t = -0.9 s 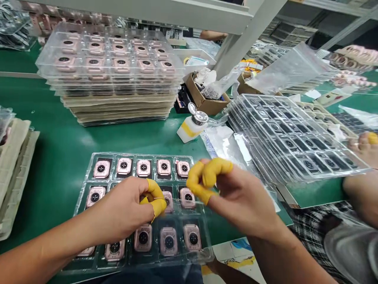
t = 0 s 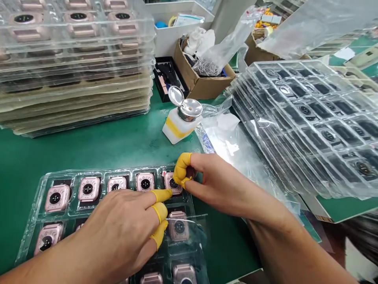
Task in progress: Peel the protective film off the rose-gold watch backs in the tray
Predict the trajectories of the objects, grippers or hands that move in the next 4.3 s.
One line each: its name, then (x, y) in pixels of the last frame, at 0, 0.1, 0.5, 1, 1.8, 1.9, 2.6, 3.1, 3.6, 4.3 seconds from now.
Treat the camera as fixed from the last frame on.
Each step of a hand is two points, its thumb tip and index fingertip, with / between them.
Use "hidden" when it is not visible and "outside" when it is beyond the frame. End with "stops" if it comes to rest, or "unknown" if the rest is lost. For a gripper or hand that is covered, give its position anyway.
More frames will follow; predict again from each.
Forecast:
clear plastic backing sheet: (185, 234) (185, 234) (189, 236) (190, 233) (192, 232) (192, 233) (192, 229) (192, 228) (190, 231) outside
left hand: (156, 217)/(155, 231) (157, 217)/(155, 231) (162, 218)/(158, 232) (159, 218)/(160, 229) (162, 214)/(158, 231) (161, 216)/(157, 233) (163, 209)/(161, 226) (164, 213)/(161, 228) (156, 220)/(155, 231) (113, 259)/(105, 280)
right hand: (187, 180)/(185, 185) (187, 180)/(184, 185) (188, 180)/(186, 184) (190, 178)/(186, 181) (193, 178)/(188, 181) (193, 178)/(188, 181) (191, 177)/(187, 182) (191, 171)/(189, 172) (180, 171)/(177, 177) (191, 191)/(180, 187)

